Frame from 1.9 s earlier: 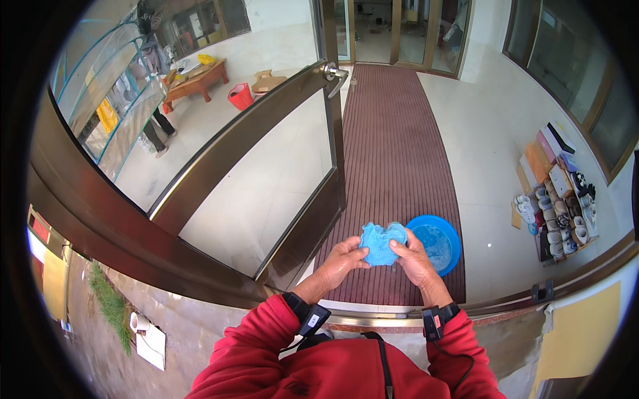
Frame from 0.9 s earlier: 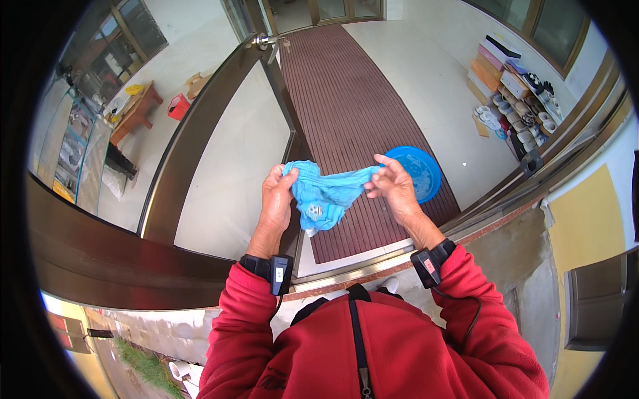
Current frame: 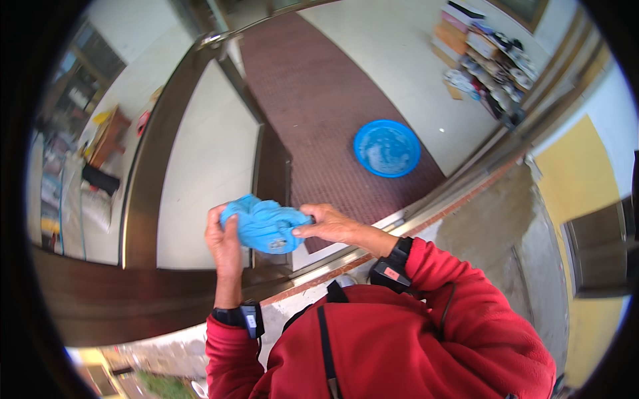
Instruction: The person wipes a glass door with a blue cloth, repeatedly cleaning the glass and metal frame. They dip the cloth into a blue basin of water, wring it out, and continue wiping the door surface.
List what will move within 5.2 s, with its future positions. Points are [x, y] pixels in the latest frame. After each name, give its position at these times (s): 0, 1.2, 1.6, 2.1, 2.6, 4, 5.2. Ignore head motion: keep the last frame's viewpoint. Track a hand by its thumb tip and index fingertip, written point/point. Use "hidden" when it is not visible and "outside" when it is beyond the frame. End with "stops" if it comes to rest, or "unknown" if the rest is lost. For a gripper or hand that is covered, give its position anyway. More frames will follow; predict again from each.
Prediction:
blue cloth: [266, 225] [318, 235] [302, 226] [278, 225] [298, 223] [298, 196] [294, 241]
left hand: [234, 216]/[233, 210] [313, 222]/[313, 215] [279, 262]/[284, 254] [238, 220]/[263, 210] [252, 243]/[265, 238] [301, 249]/[297, 246] [292, 237]/[293, 231]
right hand: [295, 231]/[298, 223] [311, 224]/[298, 229] [297, 184]/[293, 192] [286, 221]/[282, 219] [314, 180]/[306, 187] [295, 155]/[284, 146] [288, 233]/[284, 238]

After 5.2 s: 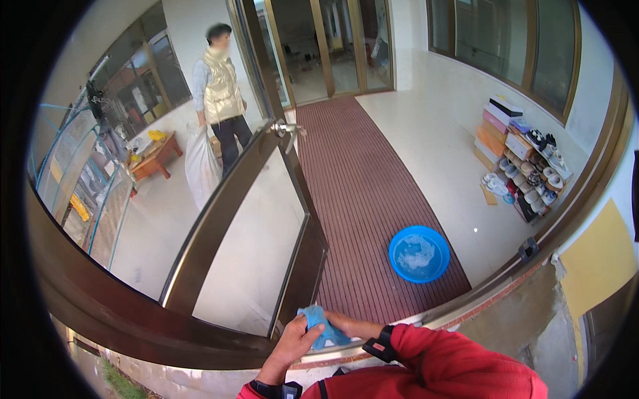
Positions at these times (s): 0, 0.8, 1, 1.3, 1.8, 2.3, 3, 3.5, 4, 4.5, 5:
blue cloth: [319, 327] [313, 334] [307, 323] [276, 248] [180, 269] hidden [144, 311] [161, 224] [187, 270] [216, 195] [196, 253]
glass door with brown metal frame: [225, 199] [225, 199] [225, 199] [225, 199] [231, 208] [201, 244] [222, 210] [227, 196] [225, 196] [219, 208] [219, 193]
left hand: [321, 326]/[323, 321] [265, 353]/[259, 340] [230, 376]/[230, 374] [149, 378]/[124, 371] [139, 354]/[103, 347] [150, 346]/[115, 341] [132, 341]/[102, 341] [123, 343]/[95, 347] [124, 345]/[95, 349] [125, 346]/[95, 350] [129, 345]/[97, 350]
right hand: [315, 318]/[309, 321] [319, 313]/[303, 323] [316, 304]/[300, 311] [283, 236]/[273, 233] [192, 294]/[175, 277] unknown

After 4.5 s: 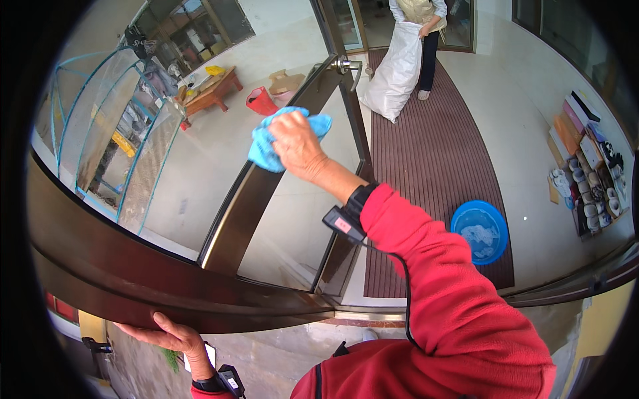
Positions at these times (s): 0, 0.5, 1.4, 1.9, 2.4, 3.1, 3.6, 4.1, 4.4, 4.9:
blue cloth: [280, 138] [247, 207] [250, 192] [258, 190] [260, 190] [302, 85] outside [312, 83] [305, 79] [313, 191]
glass door with brown metal frame: [280, 150] [283, 137] [286, 138] [291, 133] [289, 138] [274, 159] [285, 146] [275, 160] [272, 166] [271, 155]
left hand: [151, 313]/[117, 318] [155, 314]/[119, 321] [161, 319]/[124, 327] [168, 324]/[130, 332] [173, 334]/[130, 336] [172, 356]/[148, 362] [182, 354]/[152, 362] [179, 354]/[151, 363] stops
right hand: [276, 143]/[272, 134] [248, 195]/[237, 185] [253, 184]/[249, 178] [260, 183]/[254, 175] [264, 183]/[253, 173] [304, 81]/[305, 78] outside [311, 60]/[313, 57] [305, 75]/[306, 72] [312, 152]/[309, 152]

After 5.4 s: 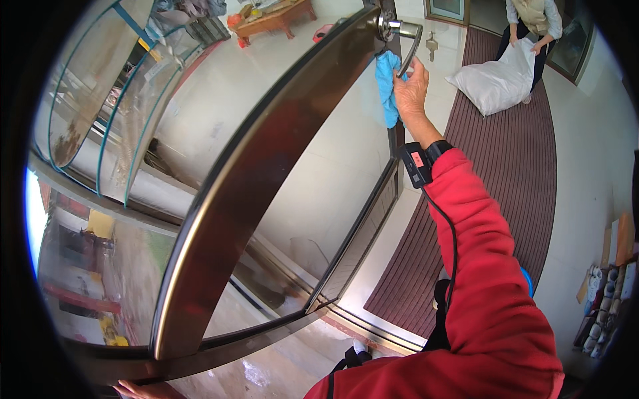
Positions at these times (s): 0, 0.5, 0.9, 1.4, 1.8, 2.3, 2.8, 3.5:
blue cloth: [387, 85] [386, 137] [355, 153] [285, 208] [306, 285] [198, 298] [263, 314] [380, 345]
glass door with brown metal frame: [260, 155] [196, 127] [200, 133] [195, 202] [215, 193] [162, 288] stops
left hand: [127, 372]/[115, 371] [117, 386]/[112, 373] [121, 388]/[114, 376] outside/[130, 383] outside/[142, 378] [157, 374]/[140, 356] [148, 339]/[132, 325] [169, 223]/[155, 224]
right hand: [392, 71]/[412, 56] [386, 132]/[399, 118] [357, 146]/[358, 145] [289, 213]/[292, 198] [301, 268]/[301, 262] [200, 304]/[193, 284] [265, 319]/[260, 310] [378, 347]/[387, 345]

